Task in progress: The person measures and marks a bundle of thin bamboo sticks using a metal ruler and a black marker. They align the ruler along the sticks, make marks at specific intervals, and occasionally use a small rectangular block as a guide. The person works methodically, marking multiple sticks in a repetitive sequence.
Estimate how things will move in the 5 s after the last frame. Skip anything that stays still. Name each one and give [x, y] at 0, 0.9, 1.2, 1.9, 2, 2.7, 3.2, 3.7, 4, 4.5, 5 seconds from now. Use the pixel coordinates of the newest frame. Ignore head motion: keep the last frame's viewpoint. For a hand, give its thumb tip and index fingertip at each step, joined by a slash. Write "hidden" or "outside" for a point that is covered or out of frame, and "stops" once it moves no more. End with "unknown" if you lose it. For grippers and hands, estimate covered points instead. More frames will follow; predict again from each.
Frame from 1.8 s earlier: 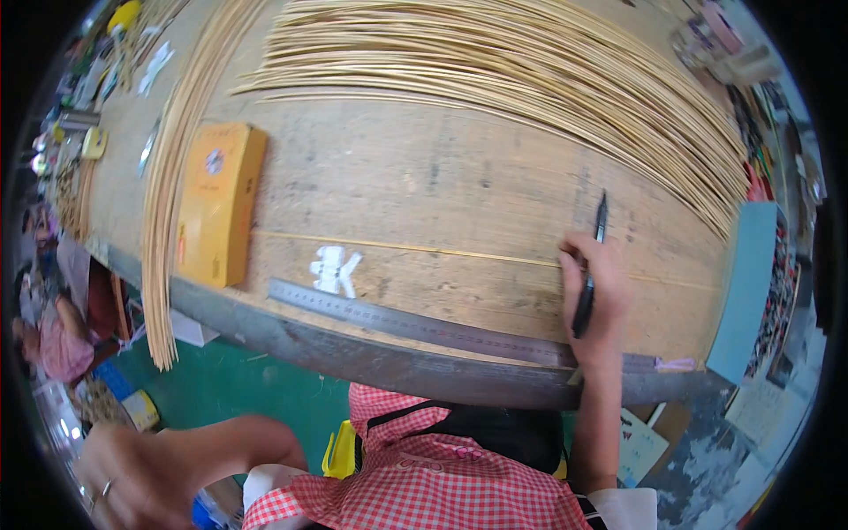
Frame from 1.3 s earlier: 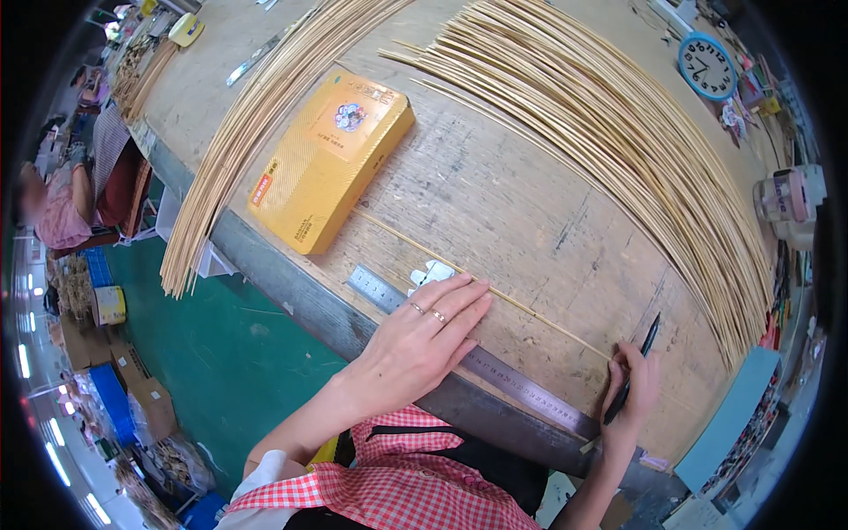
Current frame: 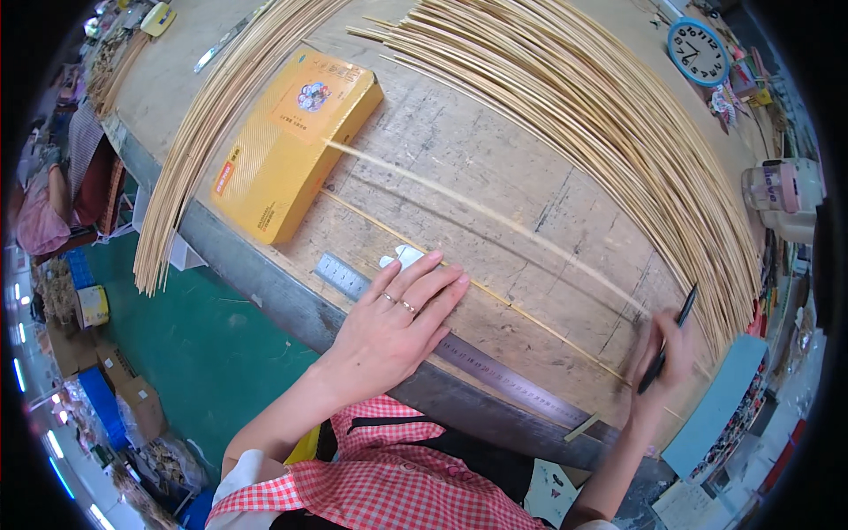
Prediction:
black marker: [668, 339] [631, 370] [620, 374] [669, 263] [670, 271] [619, 335] [496, 272] [484, 272] [517, 266] [558, 284] [576, 345]
thin bamboo stick: [490, 293] [495, 295] [502, 301] [509, 305] [505, 303] [494, 293] hidden hidden hidden [490, 290] [490, 291]
thin bamboo stick: [510, 225] [501, 286] [505, 297] [512, 300] [509, 298] [497, 290] hidden hidden hidden [493, 285] [493, 288]
left hand: [436, 333]/[471, 282] [430, 328]/[467, 279] [425, 327]/[461, 277] [427, 325]/[461, 276] [427, 327]/[461, 277] [430, 328]/[467, 278] [433, 327]/[459, 296] [425, 326]/[454, 295] [433, 326]/[461, 290] stops
right hand: [659, 321]/[662, 313] [613, 363]/[615, 350] [596, 373]/[604, 358] [653, 258]/[661, 254] [654, 265]/[661, 261] [583, 335]/[585, 305] [478, 305]/[481, 290] [464, 307]/[478, 295] [482, 298]/[490, 288] [517, 304]/[517, 289] [541, 347]/[545, 328]

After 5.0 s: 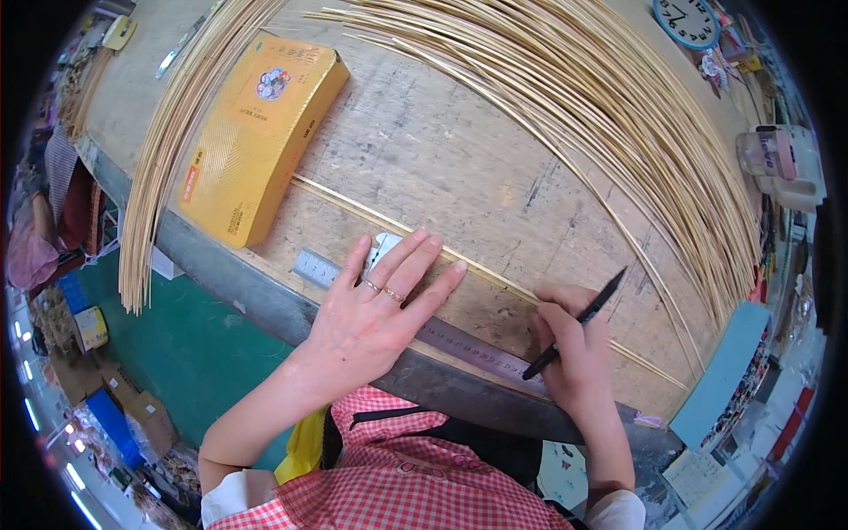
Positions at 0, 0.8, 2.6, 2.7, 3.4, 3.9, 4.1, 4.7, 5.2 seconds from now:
black marker: [576, 323] [592, 321] [645, 326] [643, 325] [671, 284] [652, 324] [644, 329] [674, 235] [659, 330]
thin bamboo stick: [481, 273] [495, 285] hidden hidden hidden hidden hidden hidden hidden
thin bamboo stick: [484, 269] [498, 280] hidden hidden hidden hidden hidden hidden hidden
thin bamboo stick: [562, 159] [562, 159] [562, 159] [562, 159] [571, 183] [520, 259] [514, 269] hidden hidden
thin bamboo stick: hidden hidden hidden hidden hidden hidden hidden [572, 158] [511, 261]
left hand: [416, 312]/[453, 273] [399, 301]/[448, 266] [413, 304]/[455, 263] [412, 303]/[454, 263] [405, 300]/[452, 264] [406, 300]/[451, 262] [406, 298]/[452, 263] [399, 297]/[446, 262] [407, 301]/[450, 264]
right hand: [540, 327]/[542, 308] [567, 340]/[568, 315] [625, 329]/[623, 320] [624, 332]/[621, 320] [650, 284]/[656, 275] [629, 334]/[627, 311] [620, 342]/[617, 319] [660, 235]/[662, 226] [638, 335]/[635, 316]

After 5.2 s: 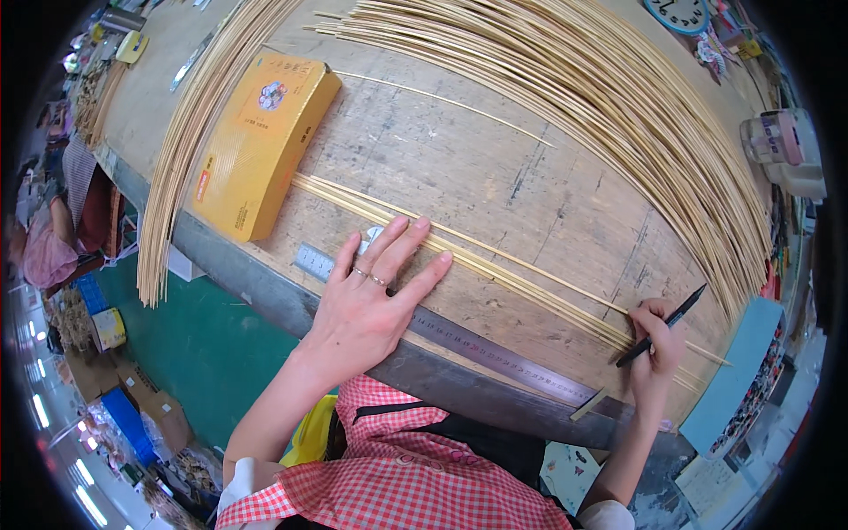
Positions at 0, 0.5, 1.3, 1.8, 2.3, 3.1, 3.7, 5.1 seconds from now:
black marker: [662, 326] [642, 266] [604, 153] [512, 166] [682, 239] [655, 327] [664, 221] [645, 318]
short bamboo stick: [448, 101] [448, 101] [447, 71] hidden hidden hidden hidden hidden
left hand: [404, 296]/[443, 259] [404, 296]/[442, 260] [410, 301]/[446, 259] [408, 298]/[443, 252] [411, 294]/[444, 259] [412, 296]/[448, 260] [408, 292]/[442, 259] [411, 297]/[445, 242]
right hand: [642, 332]/[637, 312] [609, 270]/[613, 257] [580, 154]/[569, 139] [460, 189]/[453, 149] [662, 237]/[663, 221] [634, 333]/[633, 314] [641, 224]/[644, 216] [617, 322]/[618, 300]

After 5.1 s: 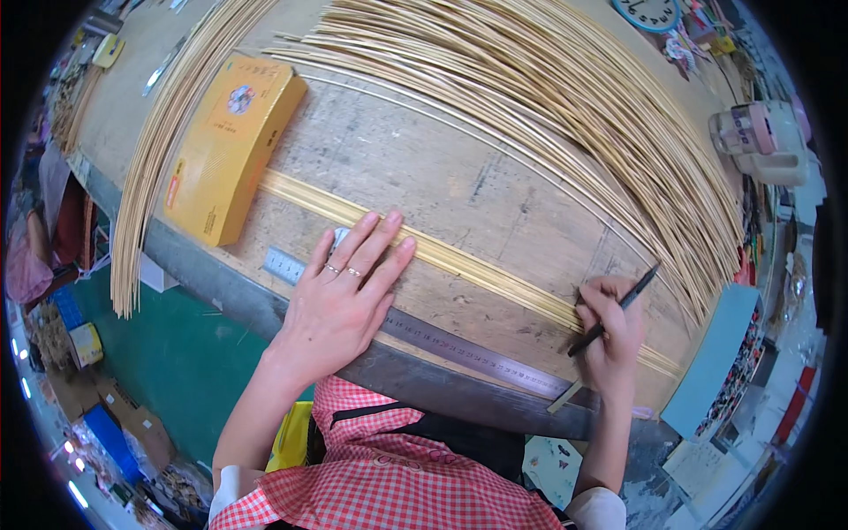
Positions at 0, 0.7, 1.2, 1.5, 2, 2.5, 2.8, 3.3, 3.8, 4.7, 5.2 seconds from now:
black marker: [616, 309] [650, 296] [614, 311] [632, 246] [642, 204] [635, 314] [636, 318] [631, 317] [613, 202] [622, 314] [646, 206]
thin bamboo stick: hidden [484, 201] [479, 251] hidden hidden hidden hidden hidden hidden hidden hidden
thin bamboo stick: hidden hidden hidden hidden hidden [477, 233] [478, 242] [474, 252] hidden hidden hidden
right hand: [588, 314]/[587, 292] [627, 299]/[625, 276] [596, 330]/[586, 295] [604, 244]/[607, 229] [618, 206]/[614, 190] [617, 320]/[612, 296] [620, 331]/[613, 304] [614, 330]/[607, 307] [603, 214]/[605, 205] [606, 328]/[597, 300] [632, 210]/[632, 199]

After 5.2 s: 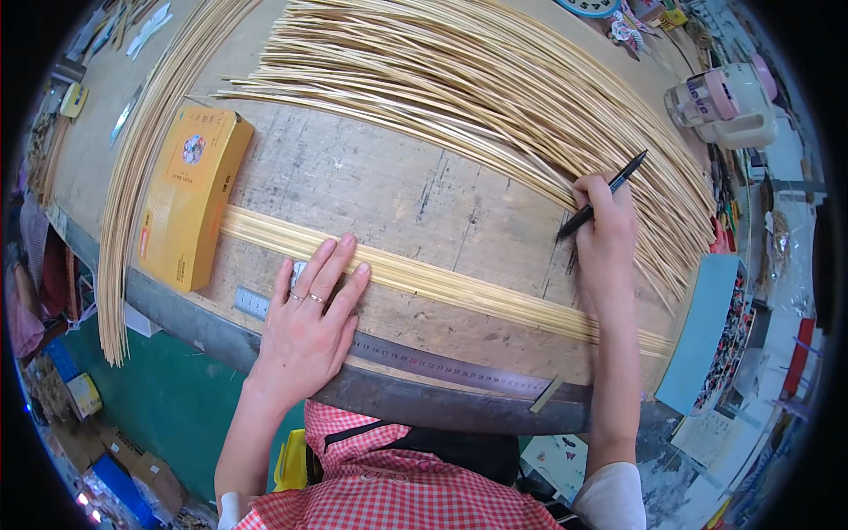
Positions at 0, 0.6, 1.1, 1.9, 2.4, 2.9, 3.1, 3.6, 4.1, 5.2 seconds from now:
black marker: [603, 195] [638, 202] [607, 294] [586, 202] [608, 206] [611, 287] [618, 292] [610, 297] [515, 319] [510, 321]
left hand: [344, 319]/[364, 267] [348, 320]/[366, 268] [355, 320]/[371, 265] [345, 318]/[365, 266] [349, 321]/[367, 267] [356, 321]/[372, 266] [357, 320]/[372, 265] [356, 320]/[373, 266] [346, 315]/[366, 264] [365, 319]/[366, 241]
right hand: [589, 201]/[586, 190] [607, 199]/[610, 191] [577, 301]/[587, 302] [556, 208]/[563, 196] [581, 210]/[582, 202] [590, 295]/[591, 291] [599, 307]/[597, 296] [595, 313]/[589, 298] [497, 328]/[481, 298] [496, 320]/[479, 296]

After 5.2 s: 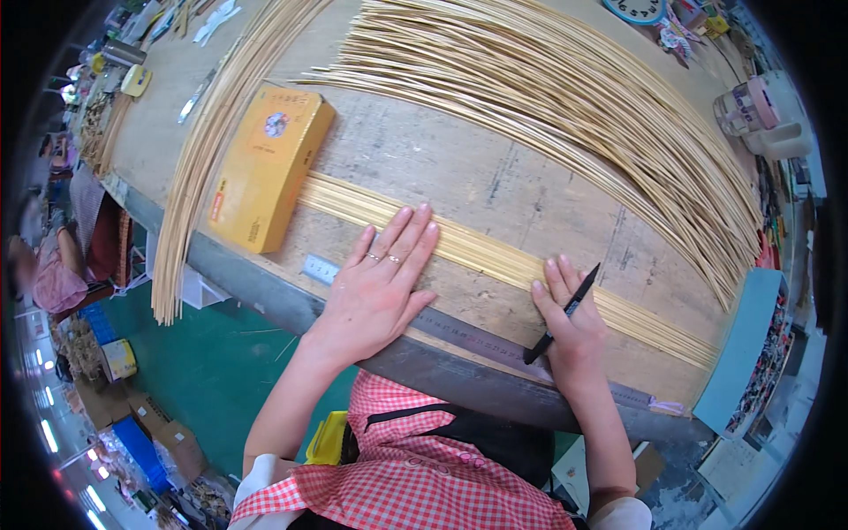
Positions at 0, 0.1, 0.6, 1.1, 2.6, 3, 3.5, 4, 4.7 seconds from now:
black marker: [563, 314] [565, 313] [562, 316] [559, 316] [542, 303] [555, 308] [556, 310] [561, 316] [559, 317]
row of bamboo sticks: [488, 256] [486, 255] [485, 255] [495, 263] [524, 272] [492, 255] [489, 258] [483, 258] [494, 267]
left hand: [425, 300]/[434, 223] [428, 300]/[433, 222] [426, 297]/[430, 221] [423, 264]/[458, 234] [535, 435]/[569, 415] [553, 429]/[567, 411] [543, 435]/[565, 416] [546, 439]/[570, 416] [455, 291]/[481, 241]
right hand: [550, 313]/[536, 286] [551, 312]/[535, 287] [549, 313]/[534, 286] [540, 319]/[531, 287] [533, 312]/[527, 279] [542, 312]/[536, 281] [542, 315]/[531, 282] [548, 318]/[536, 286] [543, 322]/[535, 288]

